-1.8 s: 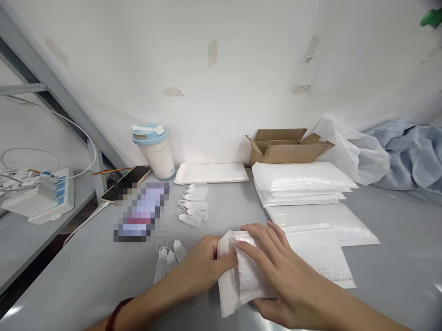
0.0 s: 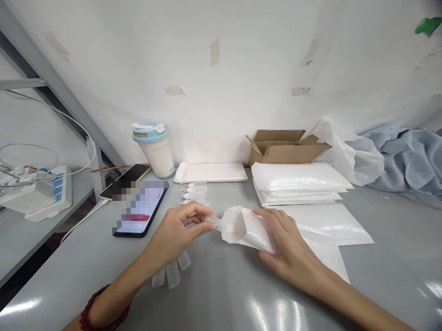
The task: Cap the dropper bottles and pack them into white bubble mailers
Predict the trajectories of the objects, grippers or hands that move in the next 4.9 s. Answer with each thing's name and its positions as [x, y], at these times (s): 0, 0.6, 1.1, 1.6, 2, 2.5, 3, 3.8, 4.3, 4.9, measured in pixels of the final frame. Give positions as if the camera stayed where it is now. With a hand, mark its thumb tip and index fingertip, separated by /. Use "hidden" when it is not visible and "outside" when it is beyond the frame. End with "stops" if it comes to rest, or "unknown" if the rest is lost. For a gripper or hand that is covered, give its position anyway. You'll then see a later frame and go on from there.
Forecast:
white bubble mailer: [285, 242] [293, 258] [295, 259] [293, 258] [293, 255] [292, 257] [291, 250] [295, 255] stops
small translucent dropper bottle: [198, 212] [198, 212] [201, 212] [202, 211] [202, 219] [197, 238] [197, 238] [197, 238] [201, 232] [219, 226]
small translucent dropper bottle: [197, 205] [197, 205] hidden hidden hidden [198, 212] [231, 227] hidden hidden hidden
left hand: [217, 223]/[216, 217] [237, 254]/[249, 249] [214, 221]/[216, 224] [201, 208]/[207, 201] [198, 209]/[206, 206] [204, 214]/[208, 205] [228, 227]/[226, 222] [225, 244]/[239, 249] [190, 236]/[206, 235] [218, 223]/[221, 210]
right hand: [267, 247]/[250, 216] [261, 255]/[243, 229] [259, 252]/[242, 229] [260, 263]/[241, 224] [260, 257]/[244, 221] [258, 257]/[243, 222] [257, 250]/[251, 212] [258, 254]/[244, 220] [258, 254]/[245, 219] [257, 250]/[247, 217]

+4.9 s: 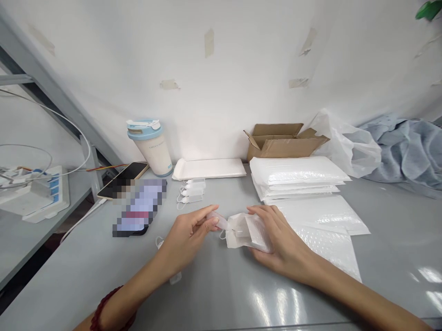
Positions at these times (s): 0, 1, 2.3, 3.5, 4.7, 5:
white bubble mailer: [293, 245] [295, 246] [296, 247] [303, 253] [310, 256] [305, 258]
small translucent dropper bottle: [218, 221] [236, 233] [240, 240] hidden hidden hidden
left hand: [217, 218]/[220, 206] [225, 223]/[219, 215] [234, 243]/[240, 249] [238, 251]/[244, 254] [246, 260]/[256, 255] [243, 260]/[253, 255]
right hand: [256, 243]/[246, 212] [257, 242]/[247, 213] [256, 248]/[244, 217] [257, 257]/[238, 224] [260, 259]/[238, 224] [259, 258]/[235, 229]

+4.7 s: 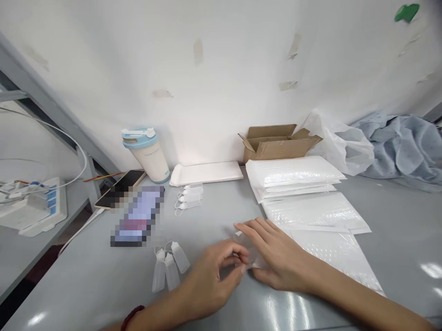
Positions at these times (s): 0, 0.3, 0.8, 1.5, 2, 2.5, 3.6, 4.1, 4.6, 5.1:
white bubble mailer: [307, 258] [299, 262] [298, 255] [293, 242] [278, 242] [277, 246] [292, 235] [324, 226] [352, 220] [348, 218]
left hand: [244, 265]/[254, 260] [241, 265]/[251, 260] [235, 253]/[246, 249] [240, 261]/[246, 245] [244, 268]/[254, 250] [249, 288]/[262, 274] [230, 249]/[237, 240] [253, 239]/[269, 234] [306, 224]/[307, 235] [295, 220]/[287, 241]
right hand: [259, 263]/[235, 228] [258, 262]/[233, 233] [251, 266]/[234, 228] [272, 253]/[248, 223] [258, 258]/[238, 227] [248, 267]/[233, 236] [259, 252]/[240, 234] [284, 245]/[262, 234] [302, 189]/[316, 200] [315, 176]/[321, 184]

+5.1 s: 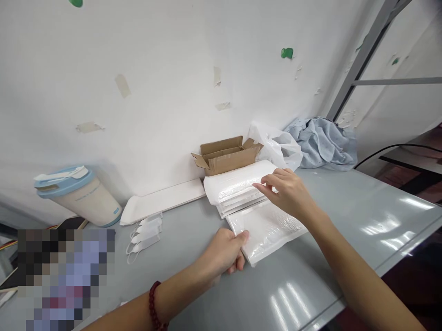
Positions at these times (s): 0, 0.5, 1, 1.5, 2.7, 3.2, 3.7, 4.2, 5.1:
white bubble mailer: [164, 200] [164, 200] [173, 196] [169, 196] [172, 241] [198, 264] [208, 286] [229, 264] [231, 273]
left hand: [250, 230]/[244, 256] [224, 230]/[222, 249] [167, 205]/[167, 203] [163, 203]/[170, 200] [162, 267]/[173, 251] [137, 241]/[139, 230] [166, 296]/[173, 304] [173, 268]/[186, 256] [187, 274]/[174, 284]
right hand: [255, 184]/[263, 189] [248, 207]/[258, 212] [237, 214]/[244, 219] [235, 218]/[242, 223] [197, 317]/[188, 309] [227, 249]/[218, 259] [214, 294]/[202, 281] [222, 287]/[205, 263] [220, 298]/[211, 287]

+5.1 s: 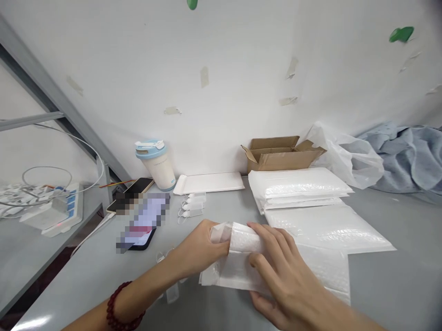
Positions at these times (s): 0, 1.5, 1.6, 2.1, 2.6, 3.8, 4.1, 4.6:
white bubble mailer: [276, 265] [274, 264] [273, 263] [271, 263] [270, 256] [272, 256] [275, 256] [270, 248]
small translucent dropper bottle: [181, 271] [181, 271] [181, 271] [181, 271] [181, 271] [217, 224] hidden hidden
small translucent dropper bottle: [172, 291] [172, 291] [172, 291] [172, 291] [172, 291] [172, 291] [172, 291] [181, 262]
left hand: [239, 248]/[227, 251] [227, 241]/[204, 240] [227, 240]/[208, 243] [224, 239]/[210, 245] [177, 259]/[183, 256] [214, 218]/[214, 219] [196, 237]/[194, 247] unknown
right hand: [259, 282]/[254, 268] [255, 267]/[244, 260] [256, 268]/[244, 261] [257, 266]/[242, 261] [266, 263]/[256, 248] [261, 260]/[256, 230] [264, 261]/[258, 231] [263, 254]/[258, 226]

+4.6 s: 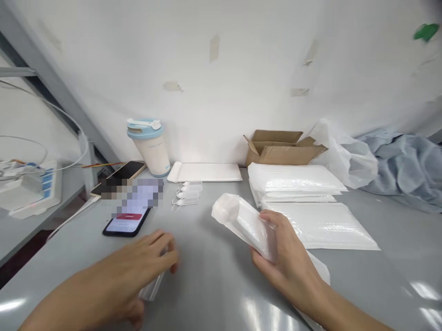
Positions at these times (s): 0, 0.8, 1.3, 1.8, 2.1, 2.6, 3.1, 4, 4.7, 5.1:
white bubble mailer: [269, 239] [278, 250] [268, 253] [269, 252] [268, 251] [268, 251] [270, 252] [271, 260] [266, 261] [270, 262]
small translucent dropper bottle: [174, 246] [192, 206] [209, 232] hidden hidden hidden hidden hidden hidden hidden
small translucent dropper bottle: [146, 289] [146, 289] [146, 289] [146, 289] [139, 289] [196, 216] [211, 229] hidden hidden hidden
right hand: [261, 245]/[259, 217] [262, 256]/[251, 226] [258, 261]/[244, 232] [253, 257]/[244, 230] [252, 255]/[244, 228] [253, 255]/[243, 228] [253, 257]/[241, 231] [247, 261]/[235, 238] [228, 296]/[218, 255] [229, 289]/[222, 249]

